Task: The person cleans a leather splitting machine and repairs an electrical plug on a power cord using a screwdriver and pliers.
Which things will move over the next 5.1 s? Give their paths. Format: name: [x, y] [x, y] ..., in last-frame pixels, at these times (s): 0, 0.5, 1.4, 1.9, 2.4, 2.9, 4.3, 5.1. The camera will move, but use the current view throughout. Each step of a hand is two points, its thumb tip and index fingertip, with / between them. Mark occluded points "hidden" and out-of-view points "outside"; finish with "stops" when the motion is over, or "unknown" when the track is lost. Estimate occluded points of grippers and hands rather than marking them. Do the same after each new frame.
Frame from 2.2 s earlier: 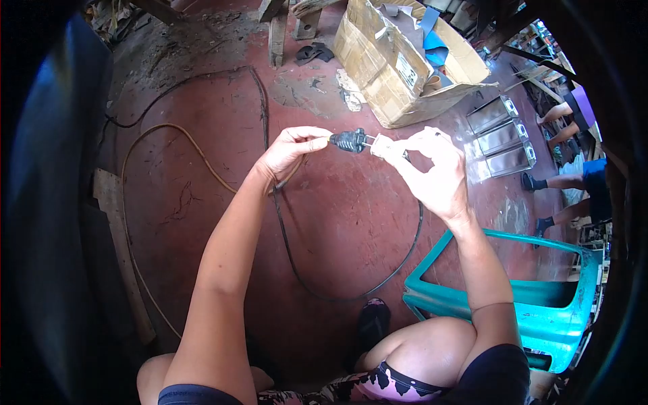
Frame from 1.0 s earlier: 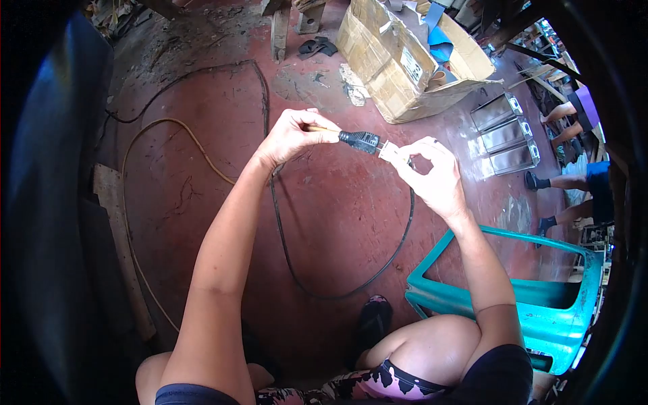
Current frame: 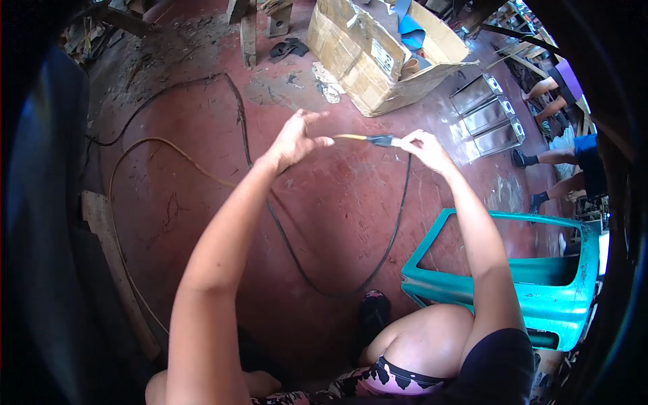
orange extension cord with black socket: [380, 141] [413, 144] [420, 138] [366, 148] [373, 172] [373, 172] hidden hidden
black power cord with white plug: [397, 143] [420, 150] [434, 143] [412, 155] [412, 155] [412, 155] hidden hidden
left hand: [331, 142]/[327, 114] [215, 151]/[219, 141] [192, 143]/[193, 137] [182, 151]/[172, 138] [167, 184]/[164, 172] [160, 195]/[158, 189] outside/[213, 396] unknown
right hand: [401, 145]/[402, 145] [422, 156]/[424, 154] [436, 141]/[440, 137] outside unknown

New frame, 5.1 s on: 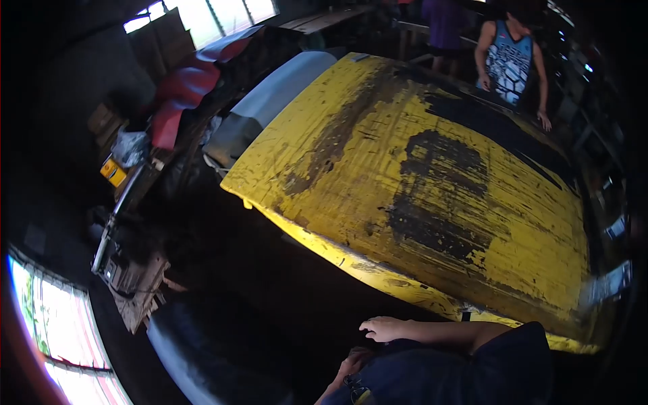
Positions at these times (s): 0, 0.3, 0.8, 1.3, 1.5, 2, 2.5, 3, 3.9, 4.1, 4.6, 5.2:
left hand: [364, 359]/[366, 352] [346, 349]/[346, 345] [383, 350]/[377, 347] [489, 373]/[483, 370] [509, 370]/[503, 367] [578, 363]/[575, 361] [589, 357]/[585, 360] unknown
right hand: [366, 336]/[362, 330] [401, 340]/[406, 339] [446, 388]/[446, 389] outside outside [544, 399]/[540, 401] [541, 394]/[538, 394] [569, 379]/[566, 379] [592, 358]/[589, 360] unknown

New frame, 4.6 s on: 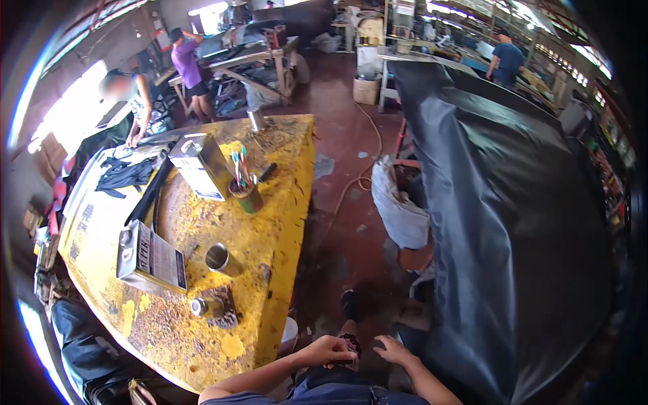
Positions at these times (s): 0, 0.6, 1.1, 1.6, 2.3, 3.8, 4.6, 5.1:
left hand: [354, 356]/[343, 360] [376, 211]/[367, 222] [366, 126]/[361, 137] [350, 96]/[349, 102] [322, 70]/[322, 75] [212, 81]/[211, 84] [162, 109]/[162, 111] [144, 115]/[143, 118]
right hand: [373, 349]/[376, 337] [392, 223]/[395, 229] [359, 124]/[366, 134] [337, 101]/[343, 105] [359, 109]/[363, 111] [243, 89]/[245, 90] [190, 106]/[192, 107] [172, 116]/[172, 116]

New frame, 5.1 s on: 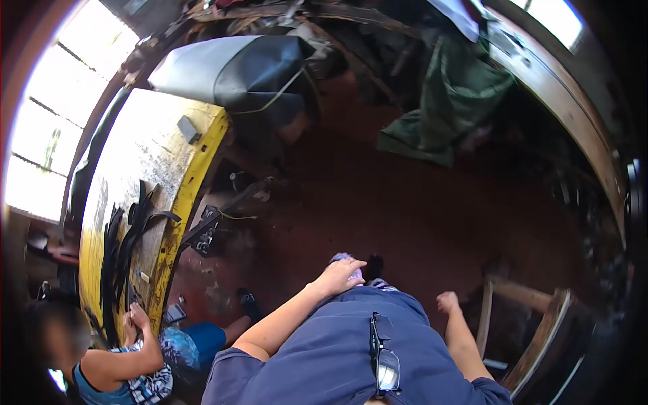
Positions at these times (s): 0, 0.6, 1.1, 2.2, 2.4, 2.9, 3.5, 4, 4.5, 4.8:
left hand: [362, 281]/[364, 264] [315, 119]/[301, 143] [336, 35]/[336, 47] [226, 22]/[226, 26] [215, 24]/[215, 28] [187, 31]/[186, 35] [182, 38]/[183, 42] [175, 45]/[176, 49] [179, 42]/[181, 45] [180, 40]/[183, 42]
right hand: [438, 299]/[438, 299] [403, 139]/[403, 143] [380, 74]/[381, 77] [242, 34]/[243, 37] [242, 38]/[244, 40] [222, 37]/[222, 39] [163, 26]/[163, 27] [131, 38]/[127, 38] [116, 62]/[112, 65] [117, 66]/[113, 68]

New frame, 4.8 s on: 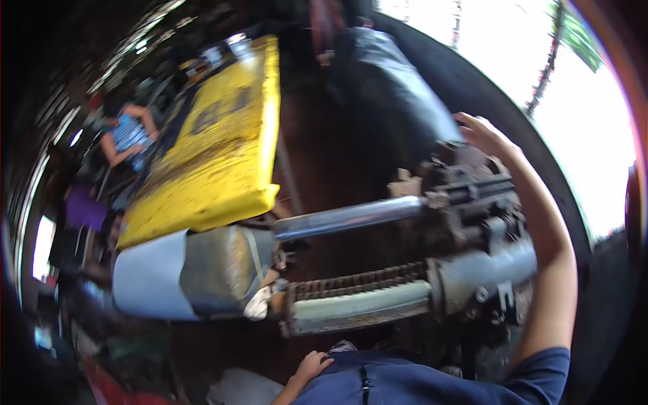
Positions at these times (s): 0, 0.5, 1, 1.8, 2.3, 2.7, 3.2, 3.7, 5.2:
left hand: [334, 361]/[327, 357] [324, 361]/[321, 362] [320, 361]/[318, 363] [322, 361]/[319, 362] [323, 359]/[320, 360] [324, 358]/[324, 357] [333, 359]/[331, 359] [320, 359]/[320, 358] [262, 304]/[266, 313]
right hand: [466, 132]/[458, 118] [439, 115]/[432, 106] [429, 115]/[423, 109] [430, 119]/[425, 116] [428, 117]/[424, 117] [446, 118]/[442, 118] [461, 130]/[455, 125] [464, 132]/[459, 126] [370, 355]/[371, 353]

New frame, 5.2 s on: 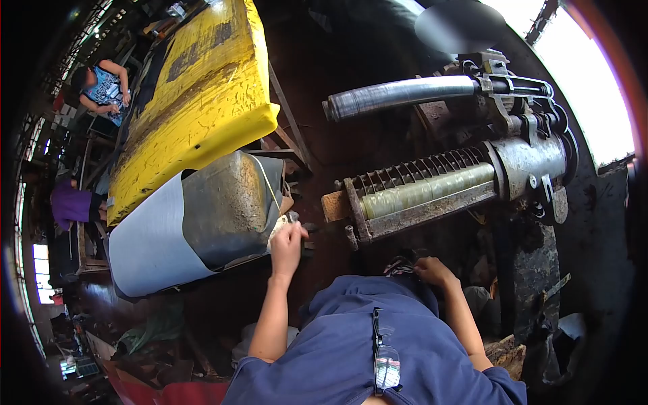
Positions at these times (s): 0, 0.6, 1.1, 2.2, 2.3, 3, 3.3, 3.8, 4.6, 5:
left hand: [298, 224]/[303, 236] [393, 238]/[350, 163] [408, 243]/[361, 177] [426, 251]/[371, 205] [427, 250]/[369, 206] [367, 238]/[357, 227] [352, 225]/[350, 218] [367, 207]/[363, 204] [370, 200]/[370, 197] [365, 203]/[368, 198]
right hand: [418, 270]/[416, 268] [430, 260]/[431, 258] unknown

